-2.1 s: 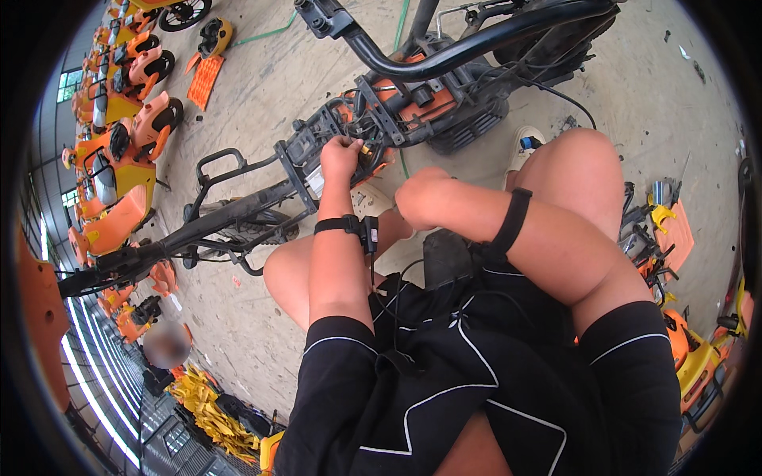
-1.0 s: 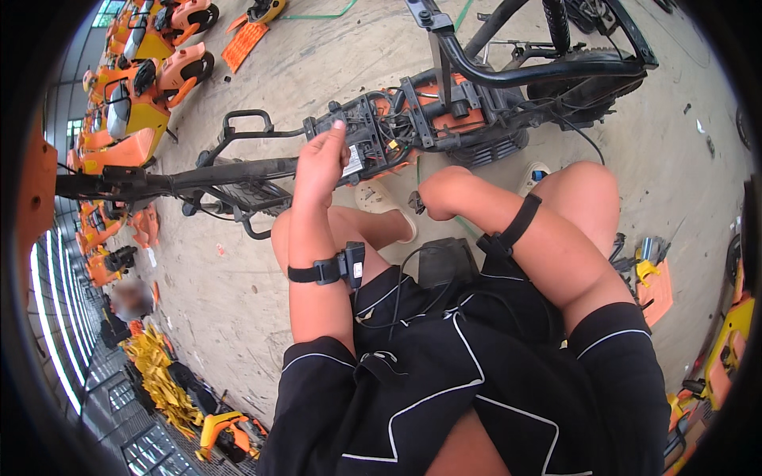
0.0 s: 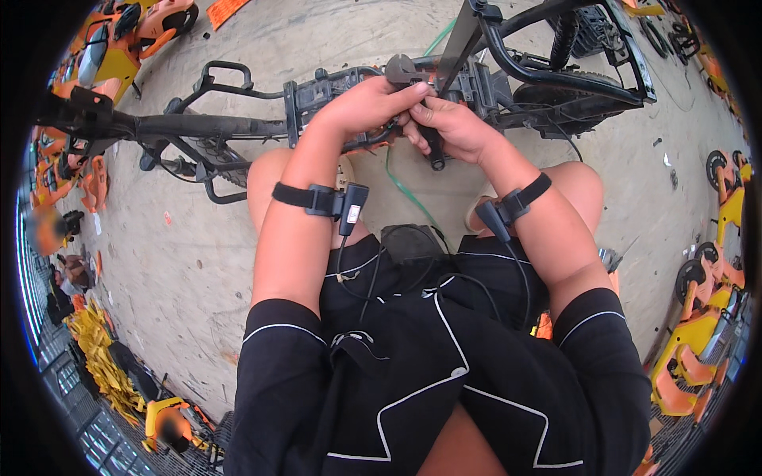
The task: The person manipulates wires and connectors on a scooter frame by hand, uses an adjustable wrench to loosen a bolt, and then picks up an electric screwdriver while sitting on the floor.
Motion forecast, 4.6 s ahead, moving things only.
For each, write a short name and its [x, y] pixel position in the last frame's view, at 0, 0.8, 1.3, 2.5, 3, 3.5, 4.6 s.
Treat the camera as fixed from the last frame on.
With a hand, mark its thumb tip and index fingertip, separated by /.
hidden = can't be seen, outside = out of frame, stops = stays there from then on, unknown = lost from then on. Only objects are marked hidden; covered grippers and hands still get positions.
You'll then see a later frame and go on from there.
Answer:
adjustable wrench: [420, 109] [319, 105] [322, 100] [283, 152] [410, 191] [467, 87] [433, 126]
black box used as a seat: [412, 248] [398, 239] [404, 244] hidden hidden hidden hidden
left hand: [427, 88]/[427, 109] [305, 37]/[313, 68] [302, 51]/[312, 72] [235, 100]/[301, 135] [402, 125]/[417, 166] [384, 81]/[406, 95] [402, 85]/[411, 83]
right hand: [413, 102]/[402, 120] [422, 271]/[420, 268] [418, 288]/[417, 292] [544, 219]/[523, 199] [417, 216]/[403, 216] [514, 139]/[521, 111] [432, 146]/[444, 128]

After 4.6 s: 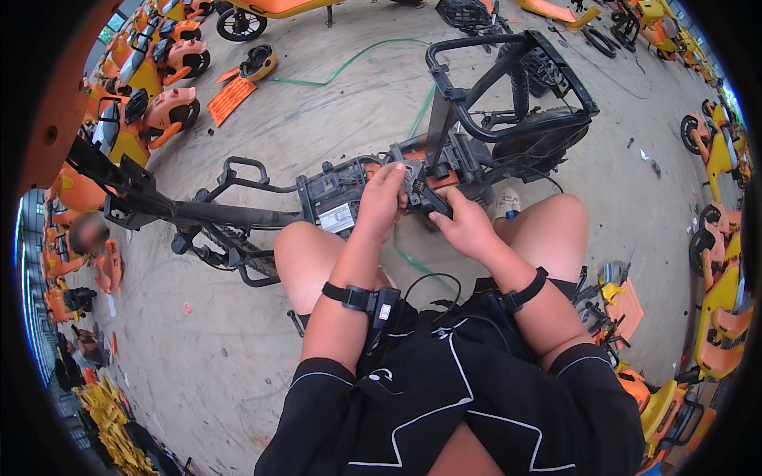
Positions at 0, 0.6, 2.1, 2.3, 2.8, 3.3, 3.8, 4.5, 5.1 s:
adjustable wrench: [430, 198] [443, 226] [444, 223] [443, 216] [496, 130] [490, 115] [484, 110] [481, 108] [478, 107]
left hand: [399, 168]/[405, 165] [417, 187]/[422, 183] [418, 181]/[421, 182] [421, 174]/[422, 174] [420, 159]/[427, 159] [432, 173]/[428, 169] [442, 180]/[438, 175] [443, 186]/[438, 179] [448, 188]/[446, 184]
right hand: [433, 214]/[439, 197] [426, 204]/[422, 212] [428, 199]/[422, 212] [433, 202]/[430, 216] [485, 126]/[497, 148] [478, 103]/[495, 132] [470, 93]/[490, 124] [461, 87]/[490, 121] [458, 85]/[493, 123]

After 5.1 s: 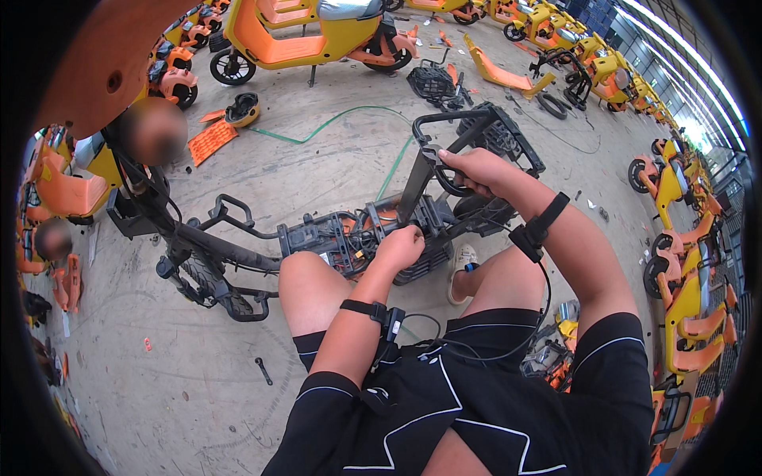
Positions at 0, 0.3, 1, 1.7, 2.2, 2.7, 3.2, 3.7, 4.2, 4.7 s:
adjustable wrench: [454, 170] [453, 169] [460, 178] [457, 167] [457, 158] [444, 142] [449, 144] [458, 170] [436, 186] [382, 176]
left hand: [421, 240]/[419, 237] [421, 240]/[419, 238] [423, 243]/[418, 238] [421, 246]/[417, 242] [423, 250]/[419, 246] [423, 251]/[419, 249] [423, 251]/[418, 248] [427, 249]/[422, 246] [422, 241]/[420, 236] [342, 201]/[356, 191]
right hand: [440, 152]/[464, 183] [439, 153]/[466, 180] [443, 160]/[457, 184] [443, 161]/[463, 180] [446, 156]/[468, 169] [439, 143]/[458, 140] [435, 129]/[455, 138] [475, 193]/[475, 167] [431, 219]/[422, 207] [365, 178]/[360, 173]

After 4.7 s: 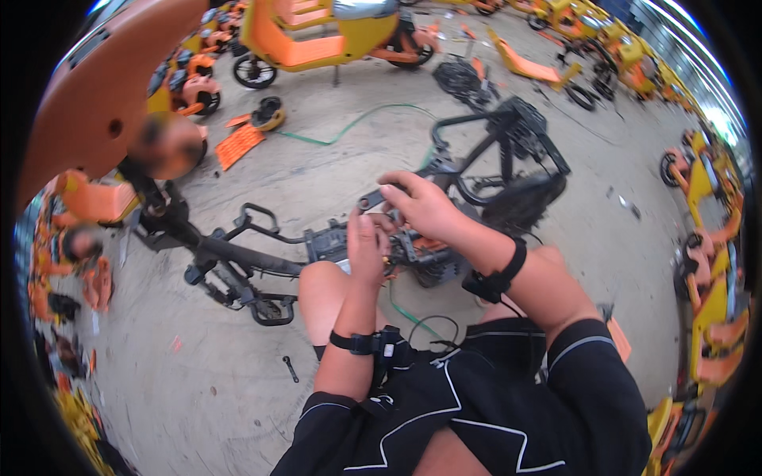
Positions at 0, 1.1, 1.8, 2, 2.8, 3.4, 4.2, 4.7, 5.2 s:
adjustable wrench: [402, 188] [414, 152] [408, 144] [417, 140] [456, 148] [464, 163] [483, 177] [477, 200] [445, 205]
left hand: [363, 214]/[378, 202] [368, 127]/[376, 136] [387, 108]/[392, 116] [418, 100]/[414, 108] [492, 125]/[486, 115] [525, 152]/[522, 144] [531, 207]/[537, 186] [504, 254]/[511, 239] [437, 270]/[446, 263]
right hand: [385, 191]/[380, 185] [481, 162]/[480, 150] [470, 168]/[474, 162] [472, 168]/[476, 164] [507, 160]/[507, 161] [517, 156]/[518, 155] [524, 148]/[524, 149] stops

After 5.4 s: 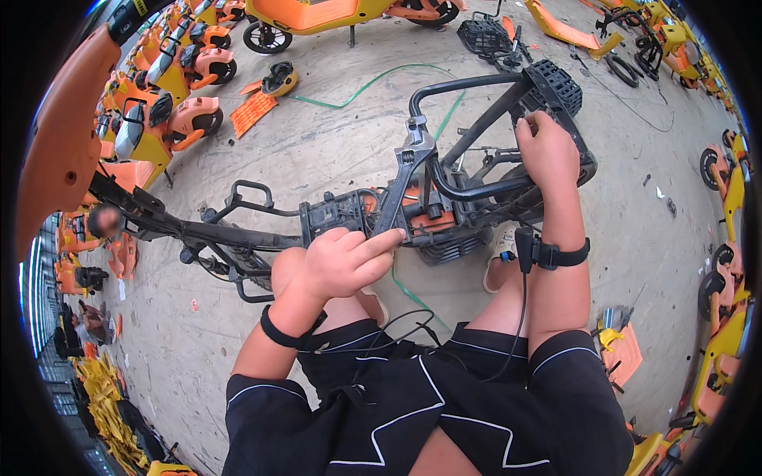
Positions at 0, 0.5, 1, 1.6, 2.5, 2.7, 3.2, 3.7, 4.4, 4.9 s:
adjustable wrench: [396, 190] [377, 185] [363, 151] [367, 126] [358, 128] [362, 126] [358, 151] [360, 167] [359, 170] [371, 184]
left hand: [378, 260]/[384, 258] [360, 226]/[346, 207] [311, 157]/[311, 151] [323, 86]/[333, 84] [314, 88]/[320, 82] [328, 93]/[343, 103] [314, 147]/[335, 147] [309, 183]/[336, 171] [311, 185]/[333, 171] [335, 220]/[348, 197]

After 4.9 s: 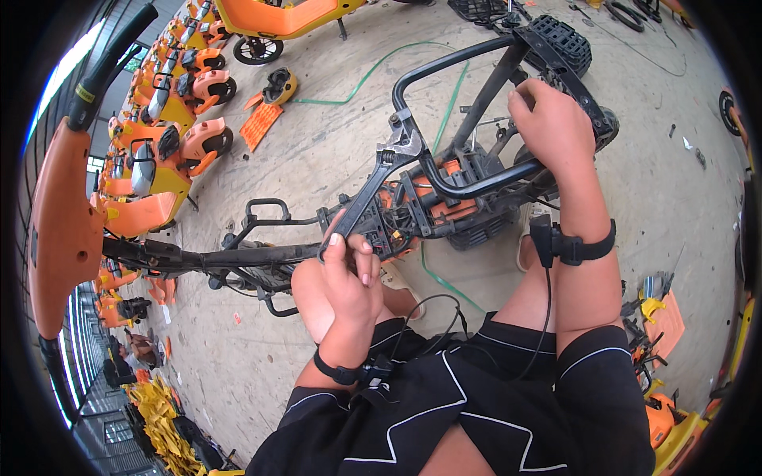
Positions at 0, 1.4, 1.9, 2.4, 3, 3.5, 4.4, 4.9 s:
adjustable wrench: [367, 193] [465, 173] [449, 191] [442, 190] [445, 189] [453, 178] [469, 181] [471, 184]
left hand: [333, 238]/[346, 210] [502, 175]/[533, 181] [483, 205]/[508, 211] [478, 219]/[497, 225] [483, 222]/[505, 226] [505, 217]/[520, 245] [432, 211]/[433, 213] [430, 211]/[431, 213]

